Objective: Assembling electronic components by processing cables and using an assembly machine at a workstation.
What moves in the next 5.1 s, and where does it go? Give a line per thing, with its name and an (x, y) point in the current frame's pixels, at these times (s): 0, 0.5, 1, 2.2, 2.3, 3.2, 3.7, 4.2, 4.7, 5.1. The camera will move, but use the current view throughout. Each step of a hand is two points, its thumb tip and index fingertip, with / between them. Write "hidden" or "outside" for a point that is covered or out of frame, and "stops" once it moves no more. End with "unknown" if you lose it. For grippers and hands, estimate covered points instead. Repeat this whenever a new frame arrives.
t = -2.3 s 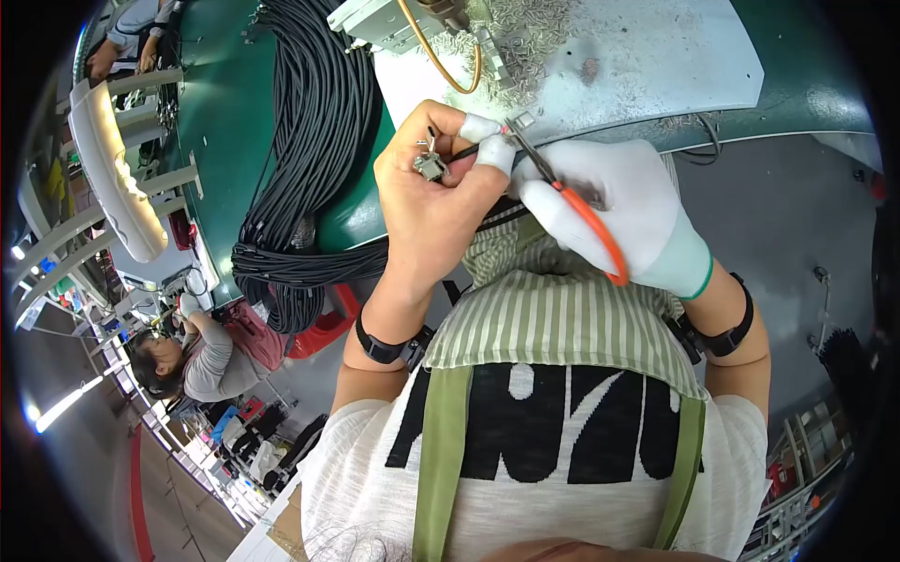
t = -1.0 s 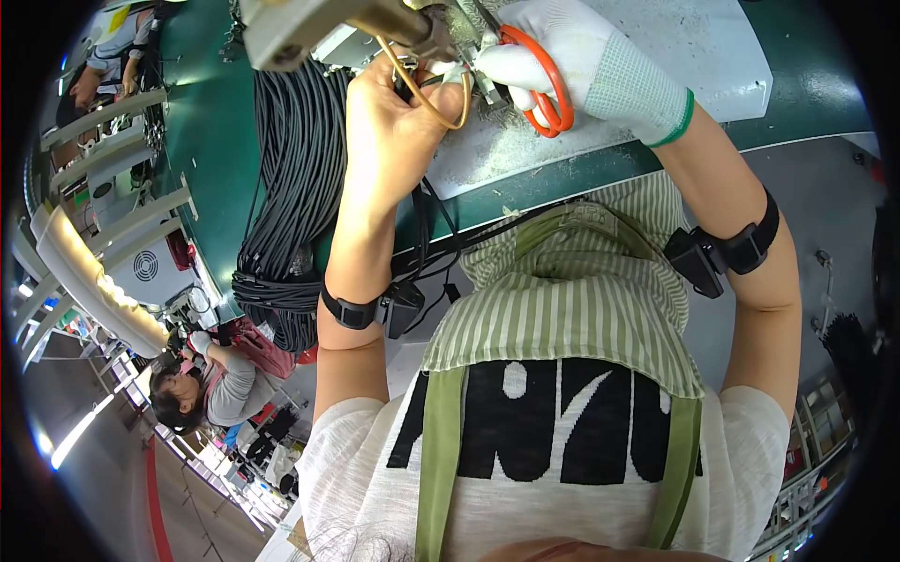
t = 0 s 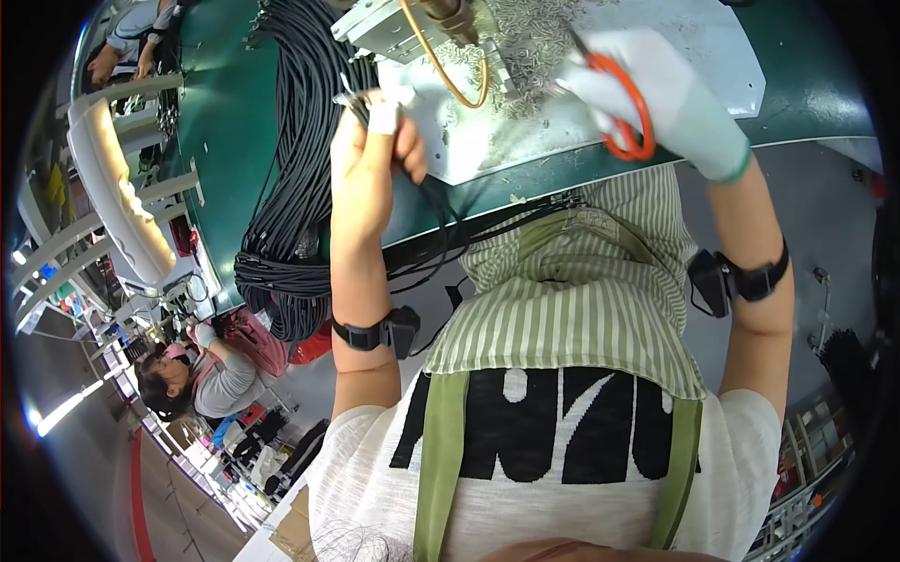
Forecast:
orange-handled scissors: (607, 81) (593, 171) (590, 163) (626, 119) (621, 107) (541, 44) (540, 42) (565, 162) (567, 187) (582, 220)
small bundle of black cables: (422, 246) (367, 272) (369, 273) (440, 245) (441, 244) (424, 230) (424, 240) (341, 274) (367, 271) (372, 270)
left hand: (397, 102)/(411, 96) (505, 196)/(507, 167) (527, 196)/(519, 175) (467, 123)/(461, 117) (461, 108)/(457, 105) (473, 82)/(469, 73) (468, 80)/(468, 66) (507, 199)/(521, 174) (506, 172)/(482, 152) (514, 165)/(493, 143)
right hand: (571, 76)/(578, 100) (557, 172)/(568, 188) (560, 163)/(567, 154) (585, 133)/(594, 130) (580, 116)/(588, 119) (507, 50)/(516, 70) (505, 48)/(525, 73) (552, 145)/(570, 147) (549, 163)/(570, 144) (548, 224)/(572, 220)

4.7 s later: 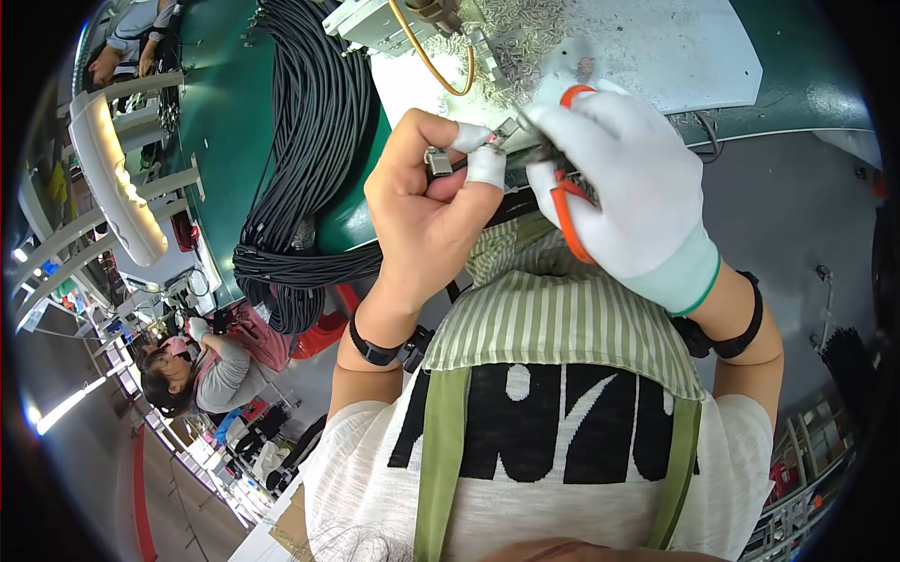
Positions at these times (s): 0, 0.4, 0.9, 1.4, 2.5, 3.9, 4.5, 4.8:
orange-handled scissors: (560, 176) (577, 209) (567, 196) (526, 38) (533, 34) (618, 232) (604, 205) (623, 220)
small bundle of black cables: (359, 261) (363, 260) (367, 256) (427, 233) (429, 226) (357, 269) (370, 268) (358, 270)
left hand: (499, 162)/(473, 142) (505, 155)/(484, 132) (505, 148)/(490, 134) (454, 63)/(451, 60) (458, 65)/(455, 83) (488, 196)/(490, 156) (483, 173)/(500, 117) (527, 232)/(533, 198)
right hand: (541, 151)/(563, 132) (541, 213)/(566, 210) (548, 176)/(556, 158) (494, 35)/(522, 63) (504, 39)/(522, 63) (567, 206)/(564, 232) (575, 202)/(577, 211) (593, 222)/(607, 212)

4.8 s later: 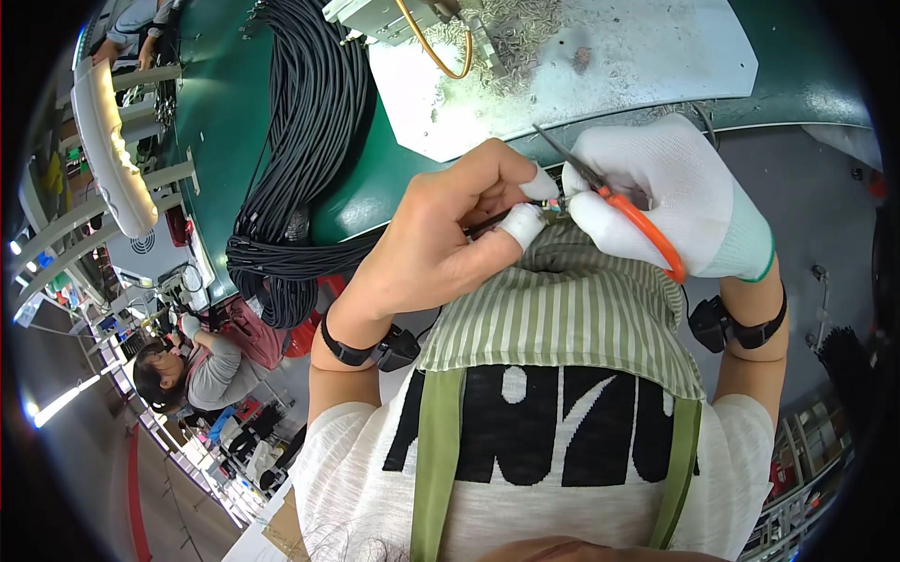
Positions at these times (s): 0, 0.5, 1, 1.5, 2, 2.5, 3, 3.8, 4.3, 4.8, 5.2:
orange-handled scissors: (616, 204) (611, 233) (577, 191) (582, 201) (572, 203) (597, 191) (604, 129) (527, 25) stops
small bundle of black cables: (352, 254) (337, 254) (344, 248) (366, 238) (363, 246) (360, 247) (437, 213) (419, 196) (416, 203) (416, 209) (415, 202)
left hand: (521, 217)/(526, 184) (520, 290)/(541, 246) (496, 174)/(492, 161) (520, 153)/(510, 130) (526, 163)/(506, 140) (517, 148)/(513, 131) (459, 101)/(469, 87) (447, 47)/(454, 44) (467, 49)/(462, 35) (466, 62)/(453, 44) (470, 61)/(458, 47)
right hand: (586, 206)/(600, 197) (581, 265)/(583, 230) (566, 172)/(553, 137) (565, 188)/(560, 159) (553, 176)/(564, 156) (556, 194)/(569, 191) (563, 117)/(566, 120) (486, 23)/(513, 48) (479, 21)/(514, 52) (485, 19)/(516, 55) (482, 18)/(509, 53)

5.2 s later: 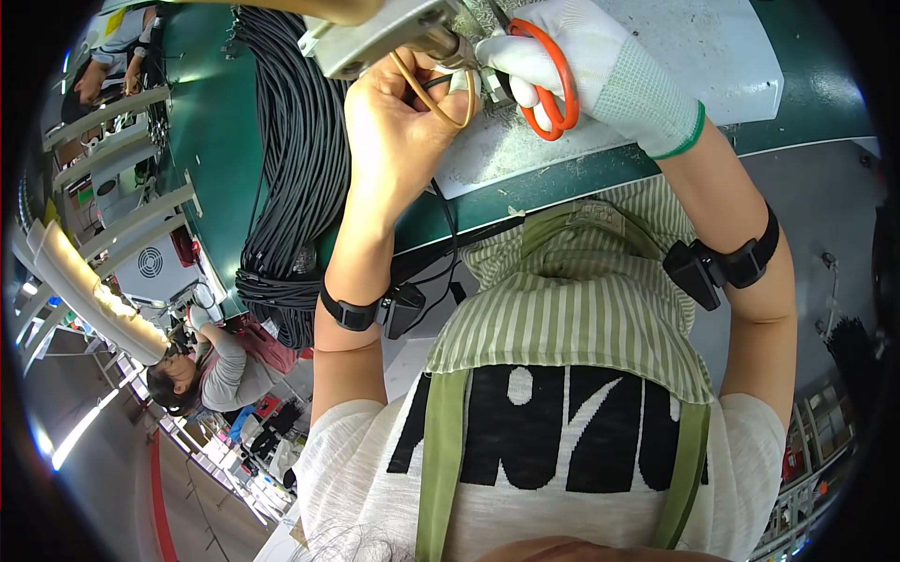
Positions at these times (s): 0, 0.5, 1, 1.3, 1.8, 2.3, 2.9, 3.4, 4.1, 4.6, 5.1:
orange-handled scissors: (530, 49) (651, 98) (612, 260) (594, 270) (691, 130) (704, 69) (715, 74) (719, 78) (458, 231) (287, 133) (313, 66)
small bundle of black cables: (422, 259) (480, 247) (385, 361) (407, 313) (389, 329) (222, 305) (202, 250) stops
thick bundle of black cables with metal plugs: hidden hidden hidden hidden hidden hidden hidden (304, 202) (313, 172) (287, 230) (252, 350)
left hand: (471, 89)/(456, 73) (461, 234)/(454, 194) (531, 305)/(539, 281) (539, 284)/(539, 243) (469, 328)/(467, 310) (148, 339)/(150, 337) (241, 173)/(218, 150) (319, 219)/(302, 212) (249, 116)/(265, 101) (211, 175)/(230, 168) (246, 430)/(252, 408)
right hand: (482, 45)/(515, 83) (605, 99)/(608, 110) (574, 262)/(580, 253) (589, 238)/(608, 227) (671, 99)/(654, 75) (696, 29)/(678, 17) (707, 41)/(691, 30) (711, 44)/(695, 33) (434, 210)/(403, 200) (248, 90)/(245, 104) (291, 42)/(288, 45)

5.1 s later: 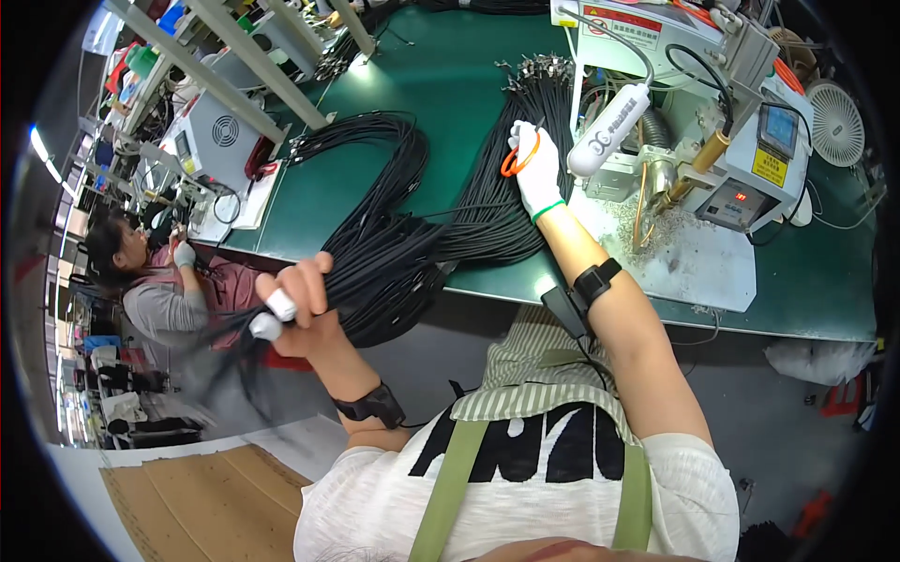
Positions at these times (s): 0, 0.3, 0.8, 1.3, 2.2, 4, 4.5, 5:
orange-handled scissors: (520, 152) (575, 263) (744, 416) (748, 376) (689, 297) (644, 333) (635, 332) (646, 317)
thick bundle of black cables with metal plugs: (373, 264) (431, 270) (506, 294) (632, 300) (527, 282) (567, 272) (541, 279) (548, 312)
left hand: (263, 323)/(288, 312) (406, 339)/(420, 323) (574, 307)/(592, 263) (660, 351)/(669, 332) (622, 320)/(620, 310) (636, 300)/(634, 280) (618, 309)/(616, 290) (598, 265)/(597, 268)
right hand: (529, 126)/(518, 125) (585, 239)/(575, 214) (757, 406)/(761, 384) (751, 371)/(762, 332) (677, 281)/(667, 281) (635, 319)/(640, 324) (638, 318)/(646, 308) (635, 302)/(631, 314)

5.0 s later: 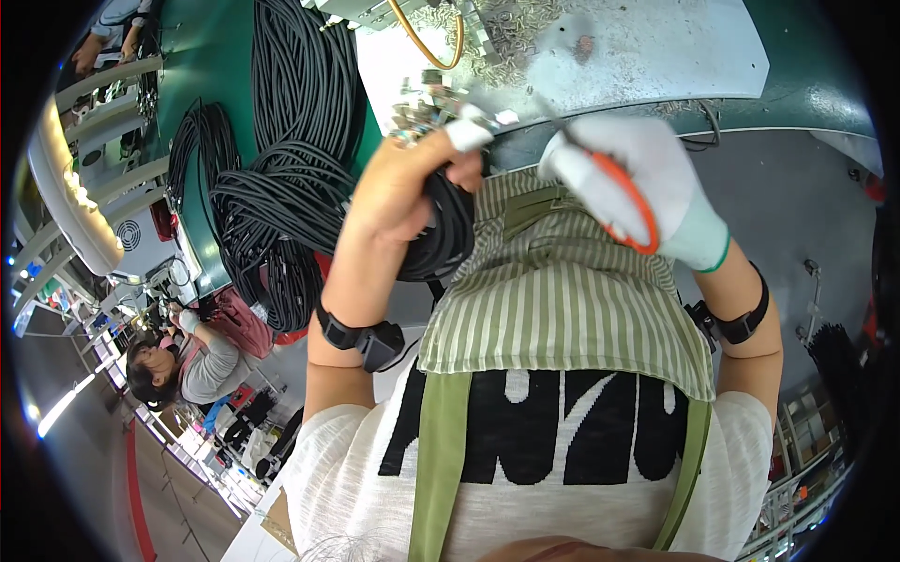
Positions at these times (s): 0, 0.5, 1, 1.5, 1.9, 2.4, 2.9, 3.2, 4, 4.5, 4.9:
orange-handled scissors: (602, 171) (522, 21) (532, 13) (535, 10) (635, 52) (588, 134) (616, 171) (600, 197) (589, 208) (612, 122) (545, 9)
thick bundle of black cables with metal plugs: (415, 253) (407, 209) (413, 190) (419, 185) (403, 207) (325, 226) (341, 221) (352, 214) (348, 220) (420, 252) (410, 199)
left hand: (462, 127)/(472, 127) (438, 41)/(440, 40) (457, 43)/(446, 22) (457, 45)/(446, 22) (389, 53)/(404, 57) (506, 182)/(513, 171) (522, 161)/(522, 131) (544, 160)/(528, 122) (537, 174)/(526, 135) (447, 82)/(452, 81) (456, 32)/(449, 30)
right hand: (563, 158)/(575, 170) (489, 21)/(514, 44) (483, 9)/(503, 38) (483, 12)/(506, 41) (591, 48)/(606, 73) (535, 123)/(550, 145) (595, 160)/(601, 124) (604, 173)/(606, 130) (587, 177)/(598, 153) (571, 110)/(592, 125) (488, 9)/(511, 36)

